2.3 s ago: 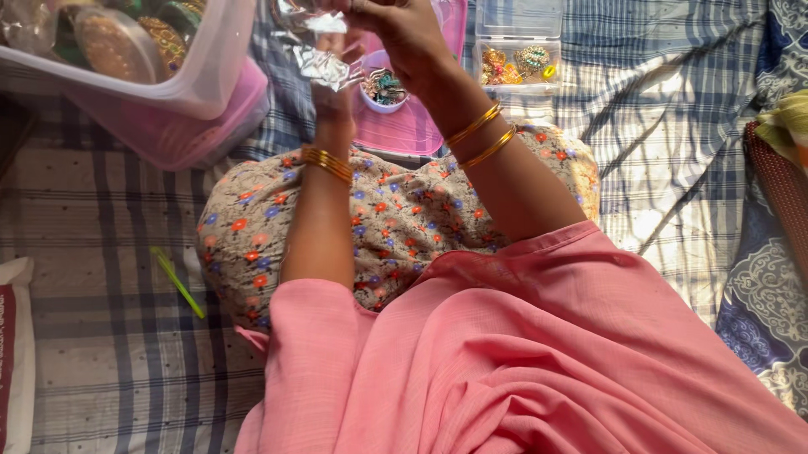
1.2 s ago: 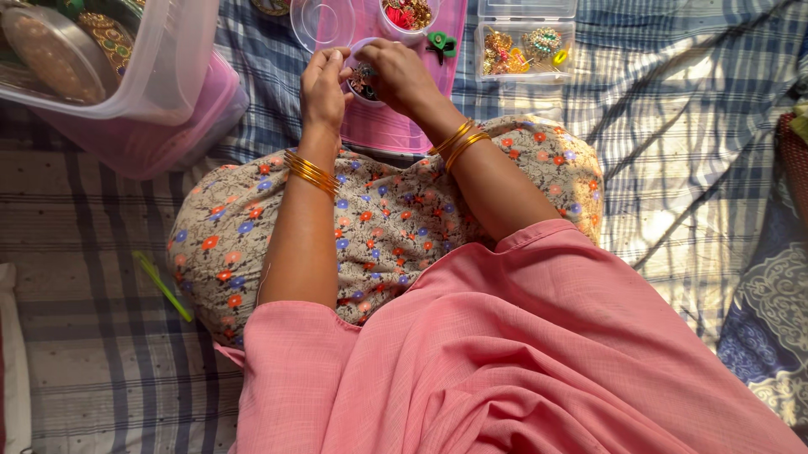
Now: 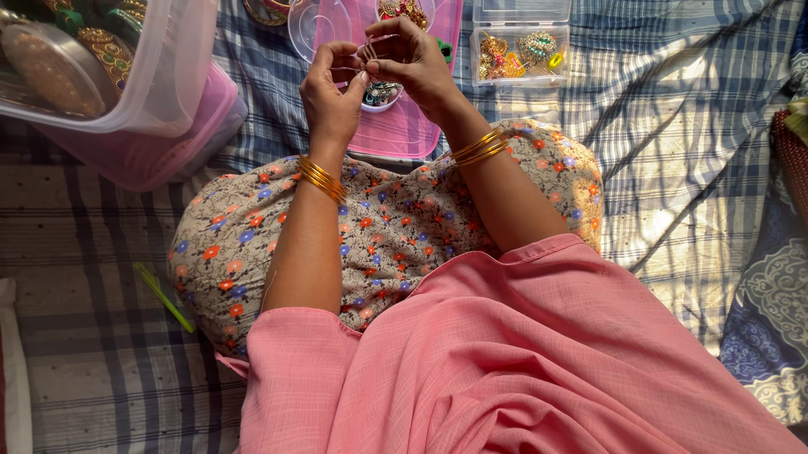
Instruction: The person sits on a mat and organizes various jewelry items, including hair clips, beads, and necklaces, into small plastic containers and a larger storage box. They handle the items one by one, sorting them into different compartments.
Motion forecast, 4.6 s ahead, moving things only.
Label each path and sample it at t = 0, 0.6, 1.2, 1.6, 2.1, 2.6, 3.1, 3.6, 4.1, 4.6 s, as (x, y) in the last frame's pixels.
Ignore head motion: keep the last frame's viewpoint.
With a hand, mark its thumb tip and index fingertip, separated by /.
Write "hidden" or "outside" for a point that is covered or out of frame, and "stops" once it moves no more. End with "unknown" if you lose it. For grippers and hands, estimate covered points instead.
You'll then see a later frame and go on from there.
red beaded hair ornament: (364, 54) (365, 53) (362, 51) (361, 53) (346, 51) (328, 52) (335, 62) hidden hidden hidden
black snap hair clip: hidden hidden hidden hidden hidden hidden (384, 72) (392, 63) (399, 82) (399, 82)
left hand: (366, 70)/(356, 50) (351, 57)/(354, 48) (347, 55)/(347, 44) (350, 55)/(346, 40) (334, 43)/(327, 34) (337, 44)/(327, 34) (324, 44)/(324, 36) (383, 75)/(383, 65) (375, 60)/(374, 64) (383, 63)/(379, 57)
right hand: (369, 64)/(370, 32) (384, 42)/(379, 26) (399, 30)/(384, 28) (390, 45)/(383, 33) (369, 63)/(366, 56) (372, 88)/(370, 80) (393, 51)/(395, 47) (406, 42)/(396, 30) (411, 34)/(397, 33) (414, 32)/(404, 39)

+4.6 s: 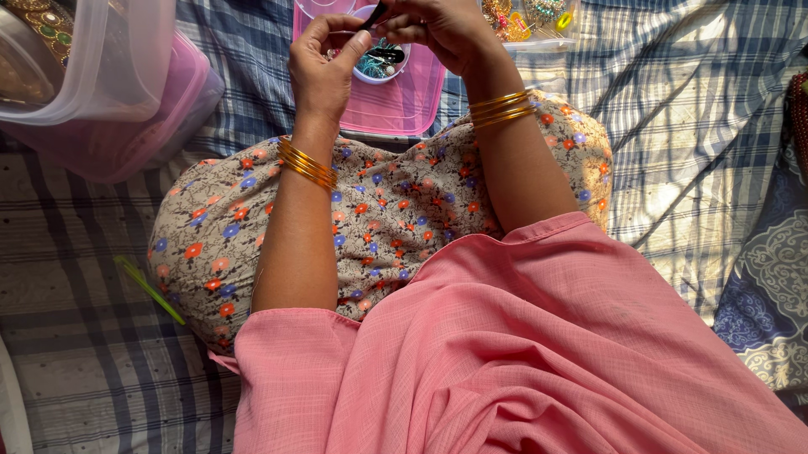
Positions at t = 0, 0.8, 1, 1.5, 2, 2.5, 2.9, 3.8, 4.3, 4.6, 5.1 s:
black snap hair clip: (386, 55) (367, 17) (366, 28) (355, 51) (347, 65) (339, 58) (342, 63) (323, 64) (315, 63) (326, 77) hidden
black snap hair clip: (374, 18) (385, 7) (388, 4) (358, 10) (361, 36) (368, 18) (363, 14) (342, 20) (333, 21) (349, 24) (333, 36)
left hand: (366, 33)/(361, 26) (349, 22)/(349, 14) (348, 22)/(352, 19) (334, 17)/(342, 23) (350, 18)/(352, 16) (326, 10)/(335, 8) (333, 12)/(344, 14) (311, 6)/(333, 27) (299, 11)/(319, 28) (325, 17)/(330, 25) (336, 36)/(329, 44)
right hand: outside/(388, 4) (398, 15)/(401, 10) (408, 4)/(407, 9) (385, 12)/(382, 1) (369, 36)/(356, 16) (378, 25)/(362, 16) (370, 15)/(358, 25) (365, 25)/(361, 27) (361, 22)/(357, 23) (363, 18)/(353, 24) (391, 66)/(406, 49)

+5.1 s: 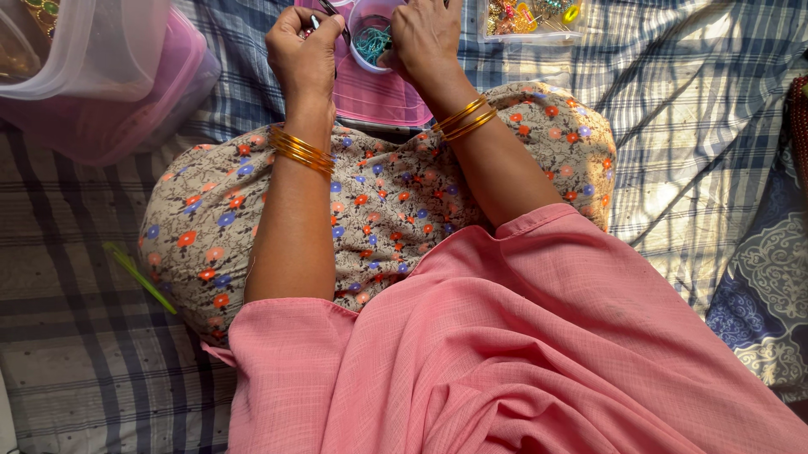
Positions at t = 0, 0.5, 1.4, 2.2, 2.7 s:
black snap hair clip: hidden hidden hidden (313, 44) (323, 57)
black snap hair clip: (335, 19) (392, 8) hidden hidden hidden
left hand: (338, 19)/(330, 27) (336, 36)/(333, 38) (346, 3)/(335, 13) outside/(312, 10) outside/(321, 18)
right hand: (391, 54)/(408, 37) (405, 9)/(412, 3) (360, 8)/(371, 21) outside/(358, 4) outside/(355, 20)

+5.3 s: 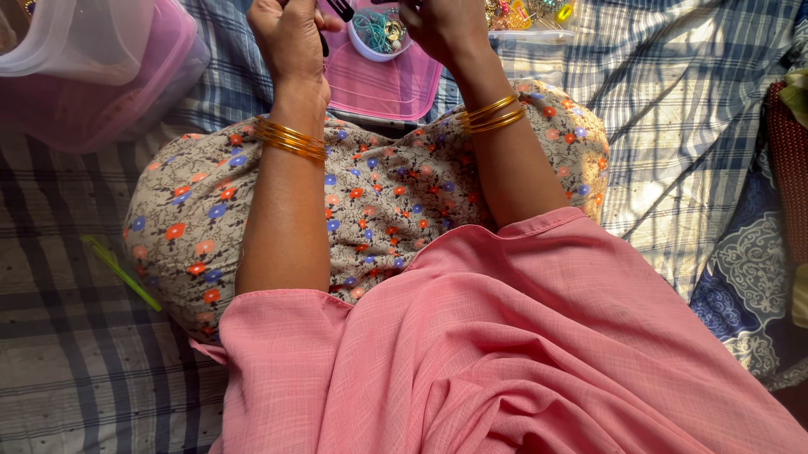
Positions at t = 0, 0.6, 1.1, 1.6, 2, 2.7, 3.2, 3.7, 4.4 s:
black snap hair clip: (322, 43) (340, 59) (314, 42) stops
black snap hair clip: (341, 9) (359, 16) outside (316, 9) (317, 28) (320, 31) (322, 33) (323, 32) (315, 31)
left hand: outside/(313, 9) outside outside outside outside/(322, 1) outside/(327, 2) outside/(314, 16) outside/(315, 14) outside/(305, 9)

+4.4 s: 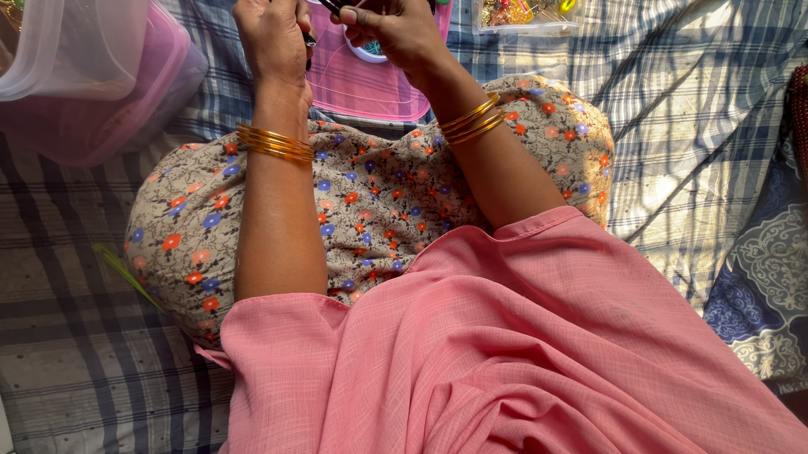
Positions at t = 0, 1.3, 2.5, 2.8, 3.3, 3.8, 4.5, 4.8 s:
black snap hair clip: (308, 59) (308, 59) (409, 29) outside outside outside outside outside
black snap hair clip: (309, 39) hidden hidden hidden hidden (379, 37) (376, 31) (376, 28)
left hand: outside/(298, 18) outside/(270, 14) outside/(361, 24) (404, 13)/(405, 12) (399, 10)/(399, 15) (405, 17)/(402, 22) (402, 12)/(398, 18) (404, 8)/(398, 5)
right hand: (343, 15)/(344, 17) (328, 46)/(321, 40) (414, 34)/(410, 32) (428, 3)/outside (430, 2)/outside outside (419, 9)/outside outside

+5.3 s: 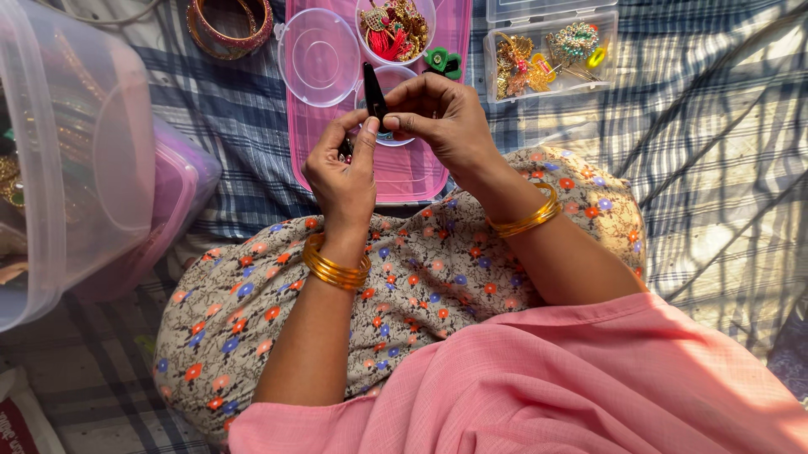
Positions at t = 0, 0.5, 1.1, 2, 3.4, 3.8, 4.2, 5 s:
black snap hair clip: (374, 93) (357, 107) (357, 118) (355, 109) (533, 44) (514, 46) (512, 45) (528, 38)
black snap hair clip: (376, 93) (360, 108) (366, 128) (358, 112) (536, 42) (517, 45) (515, 44) (531, 37)
black snap hair clip: (346, 146) (337, 149) (331, 141) (336, 142) (343, 158) (345, 138) (351, 122) (346, 116)
left hand: (373, 122)/(368, 113) (368, 124)/(362, 119) (357, 111)/(359, 123) (367, 120)/(362, 125) (329, 113)/(347, 115) (322, 113)/(326, 105) (328, 104)/(328, 95) (317, 95)/(323, 90)
right hand: (391, 119)/(391, 99) (382, 129)/(376, 108) (382, 131)/(377, 115) (381, 126)/(377, 111) (542, 40)/(544, 40) (524, 44)/(526, 42) (520, 43)/(524, 47) (531, 42)/(533, 39)

